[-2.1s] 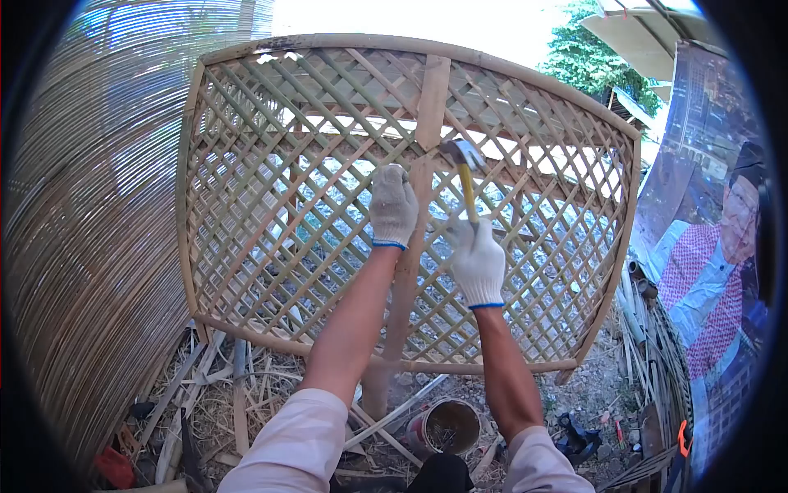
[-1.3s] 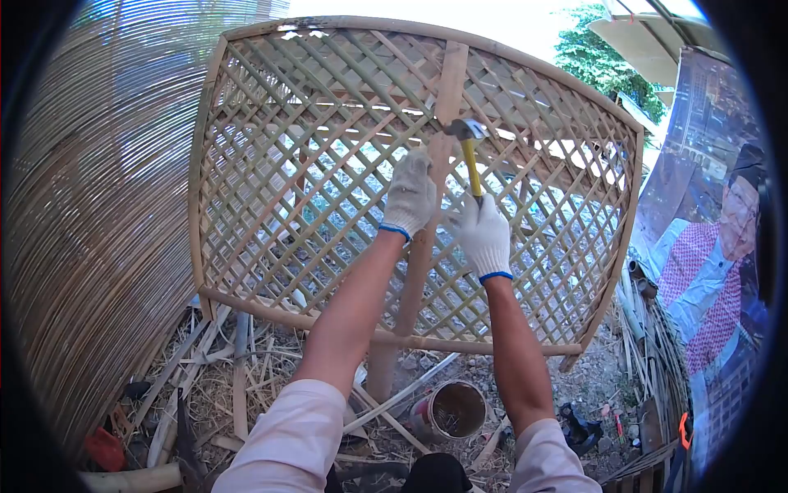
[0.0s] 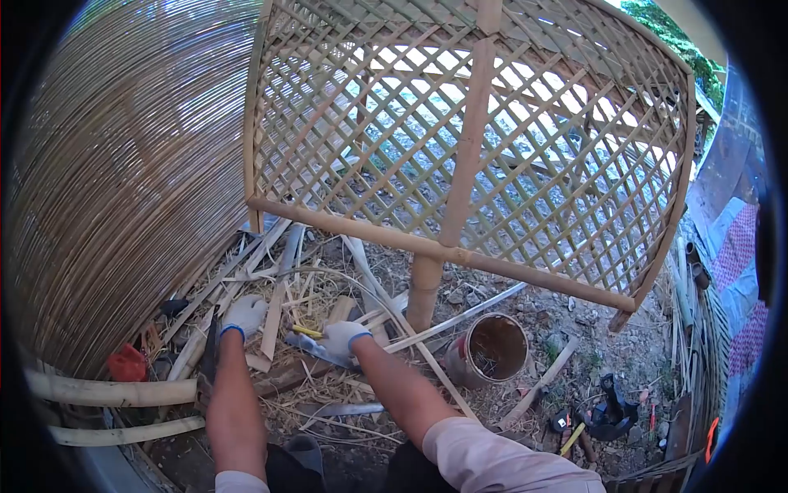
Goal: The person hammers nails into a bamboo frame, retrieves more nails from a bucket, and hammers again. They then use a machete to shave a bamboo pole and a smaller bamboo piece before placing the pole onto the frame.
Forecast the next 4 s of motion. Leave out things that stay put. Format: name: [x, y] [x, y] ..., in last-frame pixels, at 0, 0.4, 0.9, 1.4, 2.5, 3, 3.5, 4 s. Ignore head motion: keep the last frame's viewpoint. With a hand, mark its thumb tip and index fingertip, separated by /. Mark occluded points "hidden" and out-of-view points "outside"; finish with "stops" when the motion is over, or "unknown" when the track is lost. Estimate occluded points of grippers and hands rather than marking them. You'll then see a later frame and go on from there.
claw hammer with yellow and black handle: [313, 333] [332, 327] [339, 347] [341, 370] stops
left hand: [265, 304]/[262, 301] [275, 317]/[275, 316] [275, 309]/[275, 311] [272, 311]/[273, 311] [199, 337]/[198, 344] [203, 330]/[204, 331] [201, 334]/[201, 336] [207, 337]/[207, 337]
right hand: [322, 343]/[330, 338] [344, 340]/[352, 336] [350, 372]/[366, 371] [367, 383]/[375, 375] [479, 352]/[477, 348] [478, 355]/[478, 352] [474, 359]/[475, 359] [467, 362]/[471, 361]

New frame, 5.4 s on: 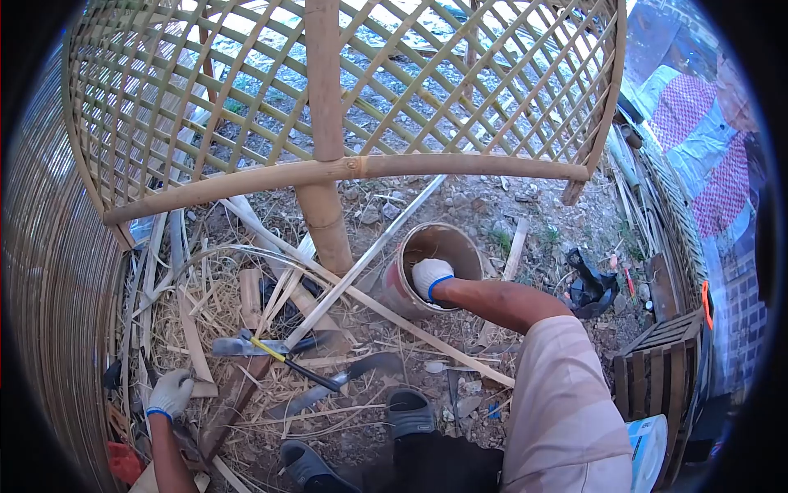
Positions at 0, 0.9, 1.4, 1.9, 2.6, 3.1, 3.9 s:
left hand: [189, 382]/[187, 375] [188, 393]/[186, 386] [196, 392]/[193, 384] [198, 394]/[195, 386] [205, 397]/[202, 389] [211, 392]/[209, 385] [209, 401]/[207, 394]
right hand: [418, 277]/[420, 278] [439, 277]/[438, 272] [439, 269]/[437, 265] [432, 273]/[433, 271] [429, 276]/[430, 271] [414, 277]/[417, 273] [424, 272]/[426, 266]

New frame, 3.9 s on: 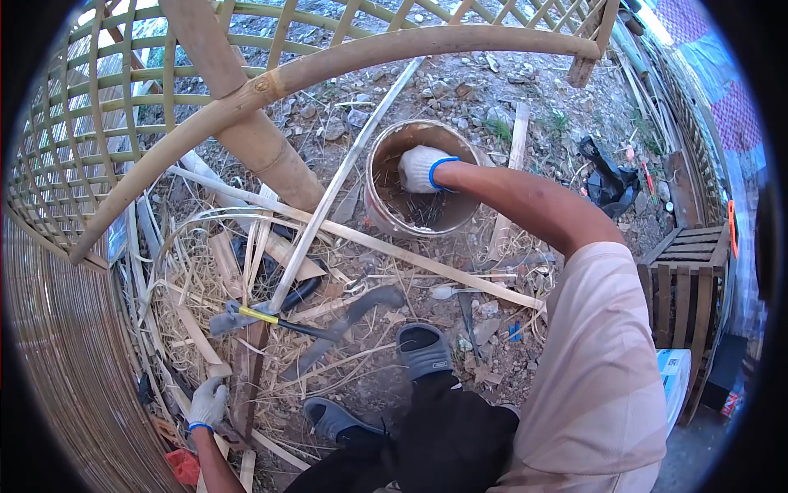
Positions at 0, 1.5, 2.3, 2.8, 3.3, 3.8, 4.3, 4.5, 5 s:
claw hammer with yellow and black handle: [276, 320] [276, 320] [276, 320] [266, 320] [404, 205] [303, 80] [330, 74] [336, 45] [323, 61]
left hand: [222, 388]/[220, 380] [261, 366]/[261, 332] [201, 326]/[206, 312] [133, 300]/[132, 286] [189, 143]/[195, 138] [225, 102]/[233, 104] [218, 105]/[228, 107] stops
right hand: [411, 183]/[411, 175] [299, 302]/[291, 280] [308, 332]/[310, 320] [300, 341]/[297, 322] [389, 253]/[382, 227] [346, 111]/[346, 95] [344, 96]/[343, 79] [353, 82]/[353, 69] [359, 76]/[357, 60]

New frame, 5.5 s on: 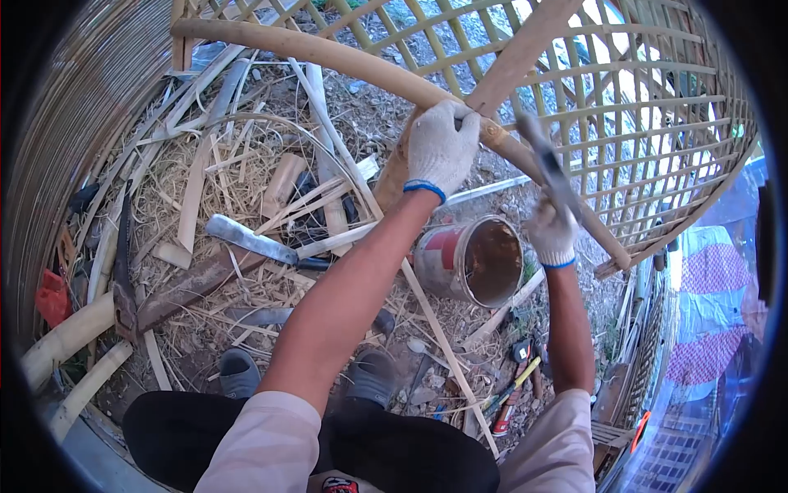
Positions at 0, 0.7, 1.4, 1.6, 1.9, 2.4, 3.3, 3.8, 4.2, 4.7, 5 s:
claw hammer with yellow and black handle: [553, 191] [588, 187] [533, 145] [528, 146] [548, 179] [541, 176] [524, 171] [539, 231] [547, 199] [519, 168] [541, 165]
small metal nail: hidden [477, 109] [488, 170] [489, 148] [482, 112] [492, 112] hidden hidden hidden hidden hidden
left hand: [473, 116]/[469, 121] [468, 102]/[465, 96] [482, 172]/[495, 157] [483, 146]/[481, 137] [477, 108]/[475, 100] [485, 111]/[486, 101] [487, 110]/[488, 104] [449, 132]/[465, 91] [450, 130]/[465, 94] [446, 121]/[450, 94] [442, 114]/[447, 89]
right hand: [541, 190]/[542, 181] [561, 212]/[540, 204] [498, 173]/[503, 164] [500, 174]/[507, 161] [515, 204]/[518, 192] [523, 209]/[525, 201] [519, 197]/[525, 194] [517, 217]/[527, 213] [525, 203]/[535, 204] [517, 192]/[521, 186] [537, 195]/[539, 195]

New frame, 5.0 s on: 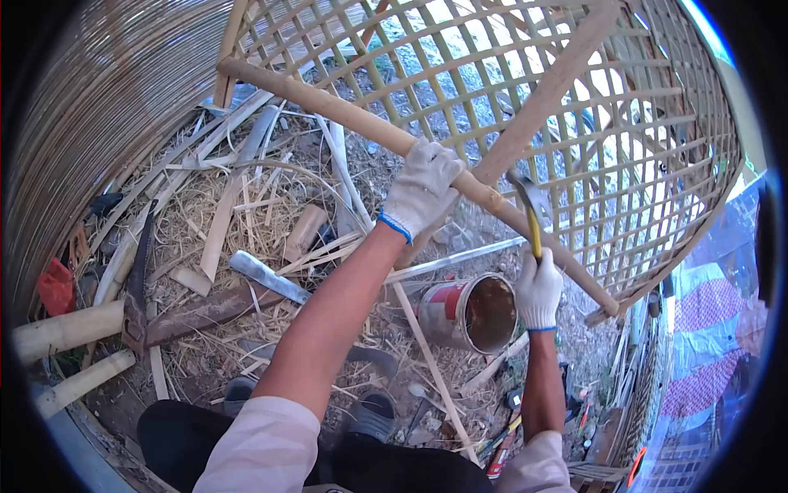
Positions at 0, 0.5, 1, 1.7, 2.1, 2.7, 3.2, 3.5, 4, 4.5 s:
claw hammer with yellow and black handle: [533, 228] [514, 224] [489, 246] [476, 239] [339, 280] [341, 330] stops
left hand: [453, 185]/[459, 164] [446, 182]/[458, 169] [407, 189]/[421, 169] [219, 214]/[214, 210] [241, 214]/[238, 210] [227, 226]/[221, 220] [208, 234]/[203, 231] [221, 235]/[215, 230] [231, 238]/[224, 233] [229, 234]/[225, 229]
right hand: [529, 253]/[531, 254] [521, 246]/[524, 245] [505, 269]/[517, 265] [496, 263]/[508, 259] [353, 297]/[377, 283] [398, 239]/[413, 241] [401, 237]/[410, 241] [401, 240]/[411, 244] stops

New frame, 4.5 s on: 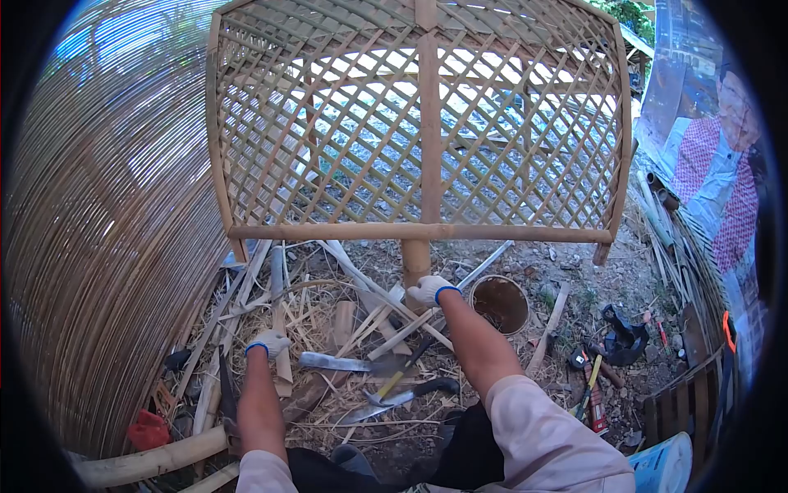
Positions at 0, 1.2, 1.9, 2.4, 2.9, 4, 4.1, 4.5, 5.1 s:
claw hammer with yellow and black handle: [399, 375] [399, 375] [399, 375] [399, 375] [399, 375] [474, 253] [473, 242] [463, 242] [458, 244]
left hand: [290, 342]/[285, 342] [301, 347]/[292, 344] [297, 343]/[289, 345] [296, 343]/[289, 342] [362, 291]/[358, 279] [418, 242]/[416, 214] stops
right hand: [409, 290]/[420, 290] [408, 292]/[421, 292] [403, 290]/[412, 291] [406, 358]/[404, 346] [411, 397]/[408, 386] [471, 263]/[461, 266] [471, 251]/[460, 255] [461, 250]/[452, 256] [453, 250]/[444, 259]

